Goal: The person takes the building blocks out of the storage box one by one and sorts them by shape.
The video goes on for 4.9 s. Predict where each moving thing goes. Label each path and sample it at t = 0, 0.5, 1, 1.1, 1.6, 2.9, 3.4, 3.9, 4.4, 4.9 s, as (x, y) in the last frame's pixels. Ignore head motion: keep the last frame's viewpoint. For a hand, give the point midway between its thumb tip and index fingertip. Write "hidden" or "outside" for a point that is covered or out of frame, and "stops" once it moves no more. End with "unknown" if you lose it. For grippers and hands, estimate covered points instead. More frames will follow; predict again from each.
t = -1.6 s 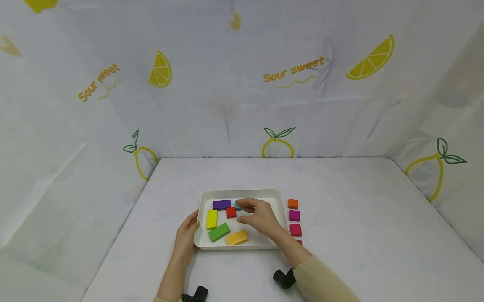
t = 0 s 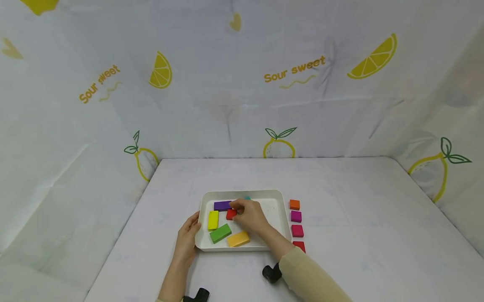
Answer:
red square block: (231, 215) (231, 214) (231, 215) (231, 215) (233, 214) (304, 258) (302, 265) (303, 270) stops
right hand: (237, 213) (236, 214) (235, 215) (235, 216) (238, 214) (309, 258) (307, 265) (307, 268) (308, 267) (295, 251)

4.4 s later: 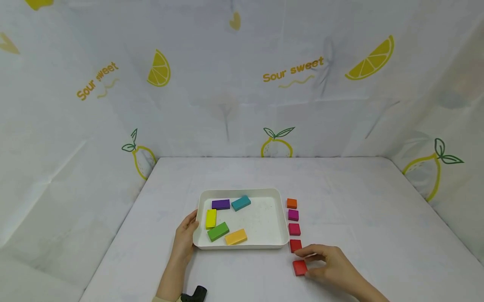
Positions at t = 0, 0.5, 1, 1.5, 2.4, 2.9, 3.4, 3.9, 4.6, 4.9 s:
orange-yellow rectangular block: (235, 237) (235, 237) (235, 237) (235, 237) (236, 237) (235, 237) (236, 235) (246, 223) (302, 195) (311, 200)
right hand: (305, 264) (292, 249) (262, 228) (248, 224) (244, 235) (245, 236) (246, 234) (257, 220) (314, 193) (323, 198)

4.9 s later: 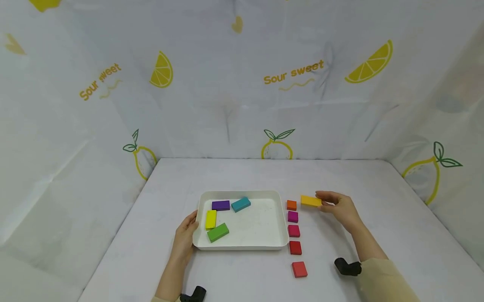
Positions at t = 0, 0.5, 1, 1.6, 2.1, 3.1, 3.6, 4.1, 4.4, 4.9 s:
right hand: (323, 200) (321, 204) (319, 205) (309, 194) (264, 201) (229, 225) (228, 229) (228, 231) (228, 230) (232, 227)

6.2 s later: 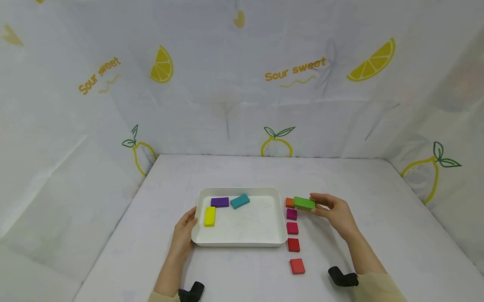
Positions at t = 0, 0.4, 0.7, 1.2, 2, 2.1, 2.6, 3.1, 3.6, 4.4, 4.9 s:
green rectangular block: (304, 204) (312, 215) (310, 216) stops
right hand: (317, 203) (324, 213) (323, 215) (321, 217) (304, 200) (298, 201) (259, 200) (254, 199) (253, 200) (250, 198) (248, 200)

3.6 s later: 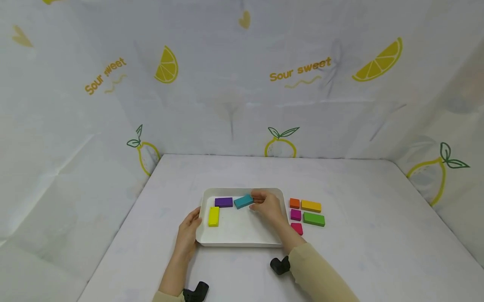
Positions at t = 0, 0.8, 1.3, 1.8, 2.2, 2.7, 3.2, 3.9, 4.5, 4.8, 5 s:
teal rectangular block: (244, 201) (241, 201) (242, 202) (244, 202) (261, 196) (299, 200) (315, 219) (316, 232) stops
right hand: (256, 200) (254, 199) (252, 200) (255, 200) (273, 196) (312, 199) (326, 218) (327, 232) (328, 235) (327, 231) (323, 223)

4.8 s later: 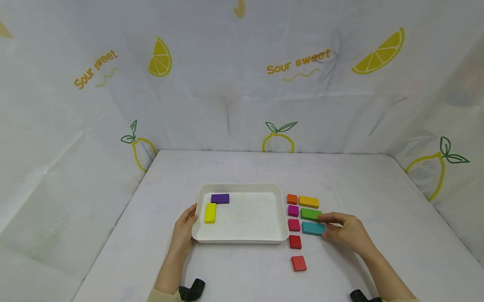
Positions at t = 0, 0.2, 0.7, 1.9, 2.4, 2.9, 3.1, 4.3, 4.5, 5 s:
purple rectangular block: (220, 198) (220, 198) (220, 198) (220, 198) (220, 198) (220, 199) (220, 199) (226, 199) (231, 197) (253, 190)
right hand: (325, 227) (321, 220) (277, 205) (234, 199) (233, 197) (231, 197) (231, 197) (236, 196) (242, 195) (265, 189)

